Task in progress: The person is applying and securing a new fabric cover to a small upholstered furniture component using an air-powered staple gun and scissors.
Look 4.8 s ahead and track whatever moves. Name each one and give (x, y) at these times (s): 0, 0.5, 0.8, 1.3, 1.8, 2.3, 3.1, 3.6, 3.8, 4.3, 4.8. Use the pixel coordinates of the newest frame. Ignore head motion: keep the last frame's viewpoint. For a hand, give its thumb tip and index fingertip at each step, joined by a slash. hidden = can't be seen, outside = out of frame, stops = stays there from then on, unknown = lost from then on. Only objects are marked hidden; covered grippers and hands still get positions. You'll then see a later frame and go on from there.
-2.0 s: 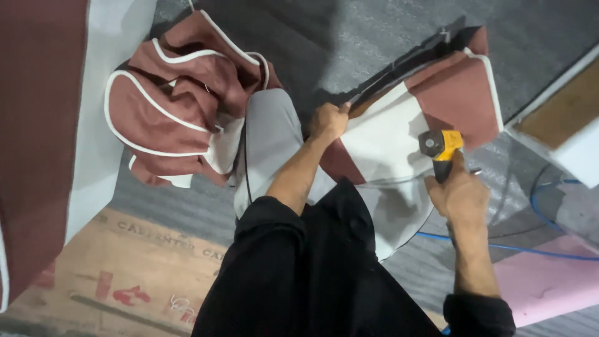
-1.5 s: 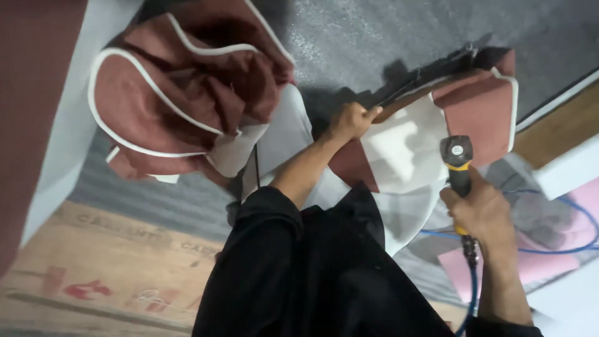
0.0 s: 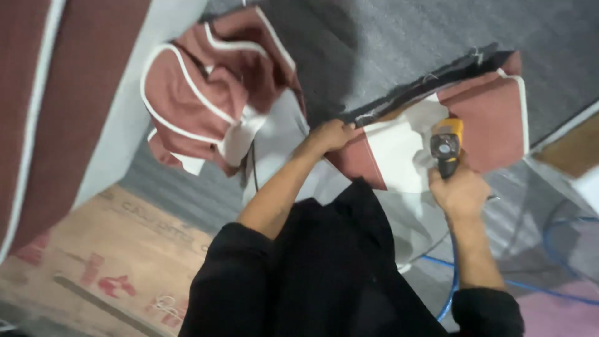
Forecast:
yellow pneumatic staple gun: (447, 148) (472, 151) (484, 159) (474, 145) (431, 157) (404, 150) (404, 150) (404, 150) (404, 150) (404, 150) (417, 151)
red and white upholstered component: (426, 134) (442, 131) (442, 138) (408, 134) (375, 142) (382, 128) (437, 122) (435, 116) (437, 114) (436, 123) (423, 133)
left hand: (356, 124)/(345, 133) (366, 120)/(353, 137) (378, 122)/(365, 138) (336, 158)/(321, 138) (324, 127)/(320, 121) (323, 119)/(320, 109) (357, 102)/(353, 95) (355, 99)/(353, 85) (354, 105)/(350, 83) (358, 106)/(354, 84) (363, 100)/(350, 80)
right hand: (436, 168)/(460, 147) (453, 177)/(477, 170) (465, 179)/(483, 191) (455, 169)/(472, 177) (421, 180)/(463, 141) (339, 115)/(321, 106) (355, 93)/(365, 94) (360, 105)/(368, 97) (352, 97)/(361, 93) (449, 145)/(467, 131) (446, 148)/(443, 145)

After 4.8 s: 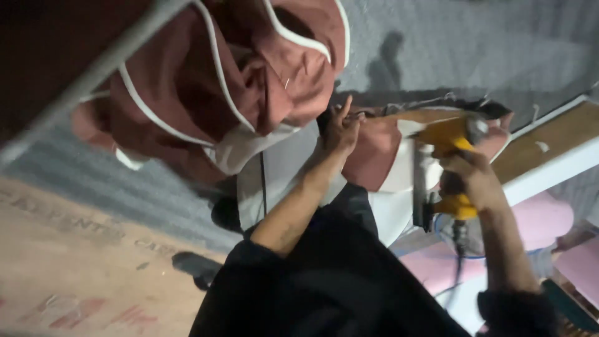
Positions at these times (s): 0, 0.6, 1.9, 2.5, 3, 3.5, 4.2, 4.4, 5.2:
yellow pneumatic staple gun: (451, 167) (394, 110) (415, 154) (381, 271) (367, 257) (457, 250) (429, 98) (420, 105) (391, 240)
red and white upholstered component: (416, 150) (400, 149) (424, 144) (427, 146) (404, 120) (402, 127) (407, 132) (410, 130) (427, 120)
left hand: (362, 116)/(349, 96) (354, 112)/(347, 91) (371, 117)/(361, 114) (380, 137)/(354, 132) (389, 79)/(366, 90) (373, 94)/(357, 103) (395, 105)/(391, 94) (397, 102)/(390, 95) (408, 134)/(404, 99)
right hand: (448, 164)/(440, 161) (392, 103)/(385, 114) (394, 170)/(412, 156) (376, 260)/(375, 261) (359, 246)/(364, 246) (445, 246)/(443, 243) (400, 98)/(409, 103) (395, 104)/(396, 107) (380, 231)/(378, 236)

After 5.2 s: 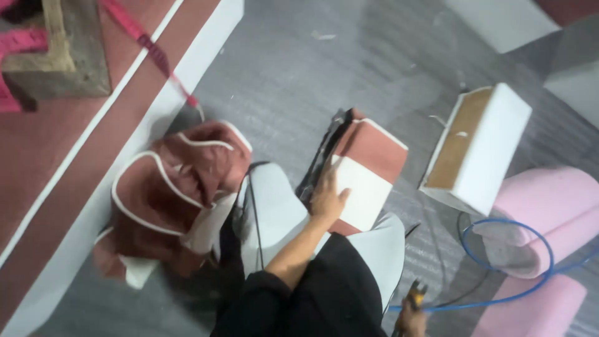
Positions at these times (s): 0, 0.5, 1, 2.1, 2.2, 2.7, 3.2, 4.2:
yellow pneumatic staple gun: (414, 301) outside stops
red and white upholstered component: (360, 175) (365, 186) (383, 191) (433, 265) (419, 257) (431, 297) (415, 277) (411, 265)
left hand: (352, 191)/(335, 168) (351, 177)/(335, 159) (348, 165)/(344, 156) (375, 275)/(372, 237) (397, 212)/(392, 187) (451, 268)/(468, 229) (456, 303)/(472, 242) (450, 316)/(476, 291)
right hand: (403, 297)/(407, 304) (446, 267)/(448, 261) (408, 217)/(422, 205) (488, 271)/(485, 252) (447, 290)/(448, 281) (447, 322)/(436, 311) (417, 311)/(397, 306) (409, 303)/(398, 294)

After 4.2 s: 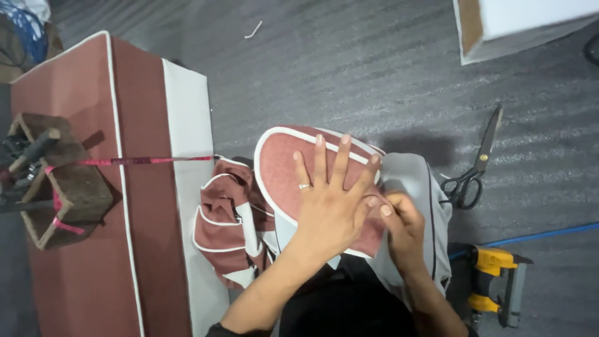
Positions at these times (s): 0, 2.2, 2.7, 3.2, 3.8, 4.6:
red and white upholstered component: (318, 183) (275, 190) (264, 187) (244, 188) (263, 176) (279, 188)
left hand: (376, 200)/(376, 158) (307, 199)/(256, 147) (276, 198)/(264, 161) (280, 204)/(256, 161) (293, 229)/(277, 166) (315, 236)/(293, 186)

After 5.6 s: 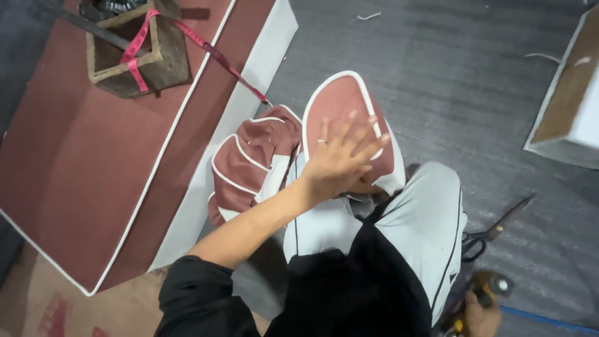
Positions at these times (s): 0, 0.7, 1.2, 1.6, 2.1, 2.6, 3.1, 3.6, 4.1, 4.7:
yellow pneumatic staple gun: (482, 298) (399, 220) (396, 216) (490, 292) (451, 332) stops
red and white upholstered component: (348, 136) (356, 134) (355, 136) (356, 136) (402, 162) (397, 158) (415, 164) (401, 180) (397, 181) (389, 185)
left hand: (372, 175)/(386, 139) (364, 175)/(396, 139) (367, 177)/(399, 137) (361, 167)/(366, 121) (347, 179)/(363, 170) (347, 182)/(374, 152) (396, 198)/(403, 162) (409, 206)/(413, 140) (446, 181)/(439, 136) (382, 245)/(401, 186)
right hand: (468, 289)/(482, 285) (383, 223)/(399, 198) (392, 225)/(404, 200) (470, 291)/(498, 293) (431, 219)/(434, 218) (359, 239)/(378, 221) (398, 228)/(381, 227) (375, 247)/(369, 257) (377, 254)/(373, 272) (374, 256)/(363, 260)

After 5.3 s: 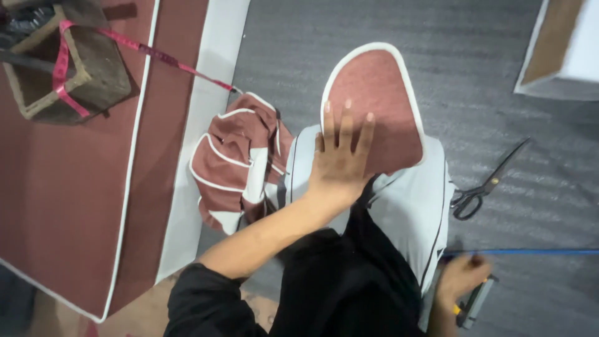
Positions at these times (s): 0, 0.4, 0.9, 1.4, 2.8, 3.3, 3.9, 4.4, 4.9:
yellow pneumatic staple gun: (471, 300) (479, 275) (419, 231) (406, 218) (456, 276) hidden hidden hidden hidden
red and white upholstered component: (373, 114) (379, 104) (381, 106) (388, 98) (388, 100) (369, 70) (351, 101) (346, 124) (334, 117)
left hand: (377, 175)/(369, 115) (379, 166)/(374, 108) (378, 164)/(377, 105) (356, 148)/(380, 99) (348, 168)/(359, 155) (363, 101)/(362, 78) (370, 21)/(370, 22) (373, 70)/(366, 67) (363, 89)/(353, 77)
right hand: (456, 254)/(465, 255) (465, 265)/(482, 264) (388, 229)/(395, 226) (372, 212)/(376, 214) (453, 252)/(474, 250) (406, 89)/(405, 84) (412, 73)/(399, 87) (407, 115)/(392, 123) (368, 102)/(360, 122)

